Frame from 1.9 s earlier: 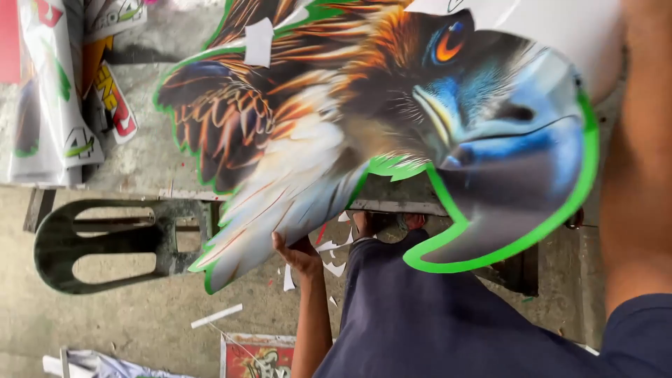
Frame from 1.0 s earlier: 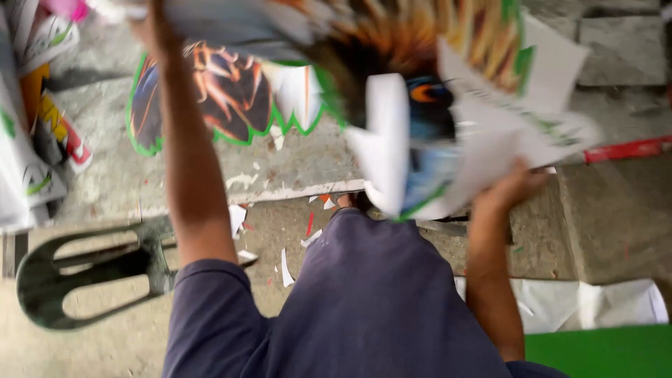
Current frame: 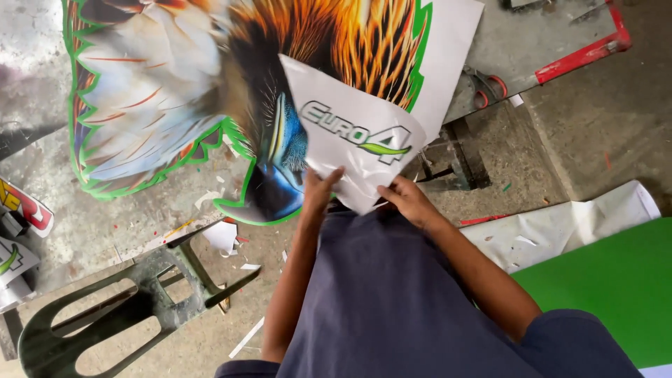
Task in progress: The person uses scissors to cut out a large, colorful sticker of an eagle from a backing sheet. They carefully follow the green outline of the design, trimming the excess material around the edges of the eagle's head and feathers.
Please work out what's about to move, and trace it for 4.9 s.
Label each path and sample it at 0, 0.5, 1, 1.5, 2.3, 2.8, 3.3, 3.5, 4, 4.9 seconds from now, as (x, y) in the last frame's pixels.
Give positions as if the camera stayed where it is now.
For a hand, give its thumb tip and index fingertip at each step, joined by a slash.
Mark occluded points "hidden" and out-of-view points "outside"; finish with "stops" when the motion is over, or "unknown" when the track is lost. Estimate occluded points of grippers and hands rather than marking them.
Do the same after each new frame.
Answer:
large green-outlined eagle sticker: (220, 82) (220, 82) (220, 82) (220, 82) (236, 39) (213, 66) (204, 79) (208, 80) (209, 84) (210, 90)
white Euro 4 sticker piece: (355, 132) (74, 229) (30, 150) outside (85, 180) stops
gray and red scissors: (481, 83) (475, 79) (434, 186) (403, 266) (398, 190) (397, 188) (385, 174) (383, 174) (381, 169) (371, 159)
left hand: (345, 165)/(325, 158) (11, 255)/outside outside (74, 107)/(24, 98) (371, 162)/(379, 120) (360, 157)/(369, 132) (348, 163)/(360, 147) (357, 165)/(365, 153) stops
right hand: (378, 190)/(374, 189) (472, 92)/(488, 76) unknown

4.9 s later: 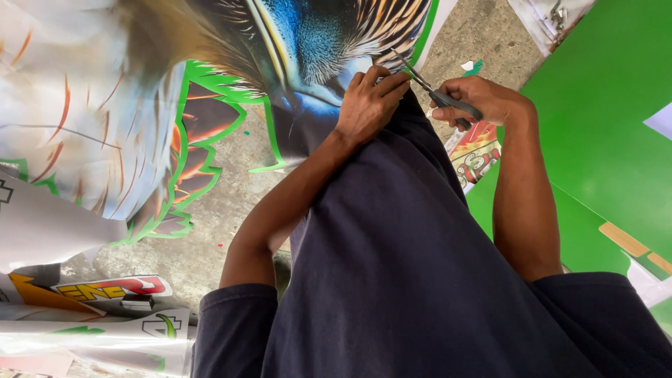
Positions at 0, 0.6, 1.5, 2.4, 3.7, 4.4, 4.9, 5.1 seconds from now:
large green-outlined eagle sticker: (142, 23) (147, 30) (149, 46) (148, 50) outside outside outside outside
gray and red scissors: (435, 94) (432, 95) (433, 92) (433, 93) (404, 103) (402, 98) (398, 96) (395, 93)
left hand: (401, 89)/(409, 81) (401, 88)/(409, 81) (403, 88)/(409, 81) (401, 88)/(408, 81) (397, 82)/(408, 74) (396, 81)/(406, 72) (398, 79)/(408, 58) (398, 73)/(407, 54)
right hand: (434, 116)/(437, 113) (431, 114)/(435, 113) (433, 110)/(437, 109) (434, 111)/(437, 110) (384, 118)/(383, 111) (384, 114)/(381, 108) (382, 99)/(382, 100) (385, 95)/(380, 87)

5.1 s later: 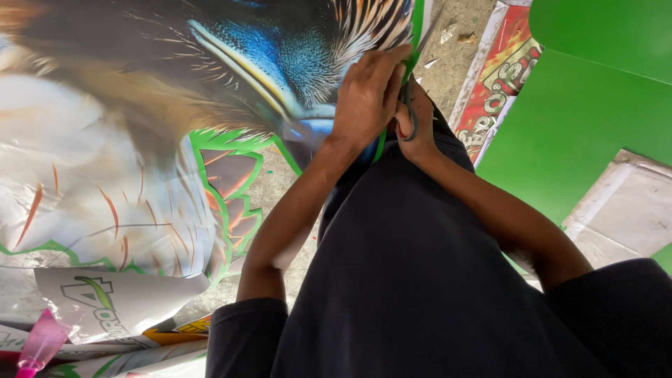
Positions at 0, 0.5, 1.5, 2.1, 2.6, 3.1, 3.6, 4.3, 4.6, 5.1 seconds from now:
large green-outlined eagle sticker: (110, 94) (116, 93) (125, 105) (130, 103) (131, 107) (132, 107) (136, 108) (141, 116) (145, 122) (147, 124)
left hand: (403, 68)/(407, 44) (374, 77)/(385, 40) (370, 78)/(381, 39) stops
right hand: (397, 98)/(387, 85) (383, 92)/(382, 64) (380, 93)/(392, 103) (380, 92)/(381, 81) (382, 91)/(400, 103) (383, 89)/(402, 103) (384, 90)/(404, 103) (385, 89)/(400, 100) (386, 90)/(397, 98) (386, 91)/(395, 97)

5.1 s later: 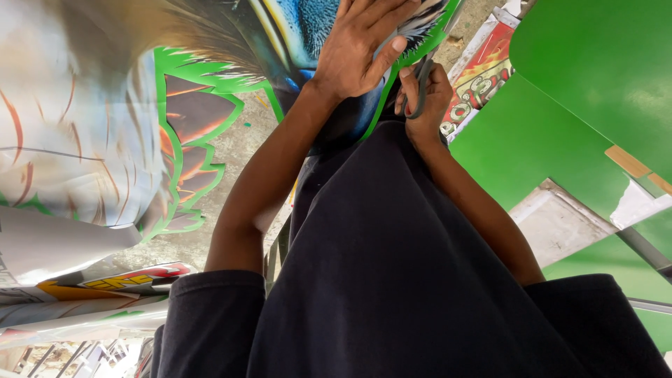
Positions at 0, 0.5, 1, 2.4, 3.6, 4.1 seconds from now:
large green-outlined eagle sticker: (105, 17) (110, 19) (111, 15) outside outside outside
gray and red scissors: (426, 63) (428, 64) (430, 64) (442, 50) (454, 34) (453, 28)
right hand: (403, 68)/(409, 78) (404, 68)/(410, 78) (406, 70)/(412, 78) (417, 56)/(425, 69) (430, 42)/(436, 56) (427, 40)/(439, 55)

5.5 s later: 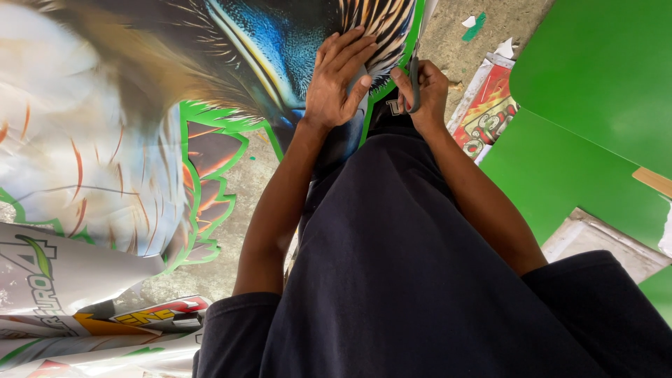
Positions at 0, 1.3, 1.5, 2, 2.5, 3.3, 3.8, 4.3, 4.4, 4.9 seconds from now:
large green-outlined eagle sticker: (122, 58) (121, 59) (122, 56) (118, 55) (123, 62) (135, 70) (136, 71) (136, 73) (137, 74) (141, 81)
gray and red scissors: (414, 61) (418, 49) (421, 52) (417, 48) stops
left hand: (368, 80)/(378, 46) (371, 80)/(377, 45) (390, 90)/(382, 41) (394, 81)/(398, 44) stops
right hand: (393, 70)/(404, 81) (402, 63)/(413, 72) (404, 67)/(413, 75) (403, 63)/(410, 73) (401, 56)/(414, 71) (397, 53)/(410, 67) stops

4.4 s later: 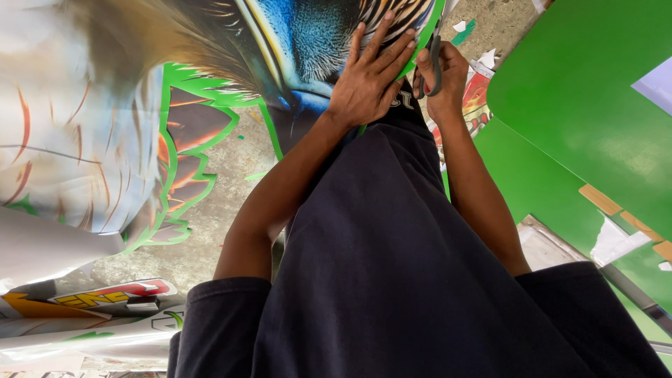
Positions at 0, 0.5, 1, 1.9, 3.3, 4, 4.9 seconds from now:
gray and red scissors: (436, 43) (435, 42) (441, 36) (446, 22) (450, 16) (448, 16) (442, 19)
right hand: (419, 53)/(423, 62) (418, 53)/(422, 62) (426, 49)/(425, 55) (430, 36)/(431, 43) (434, 28)/(431, 32) (437, 26)/(429, 28) (430, 21)/(418, 4)

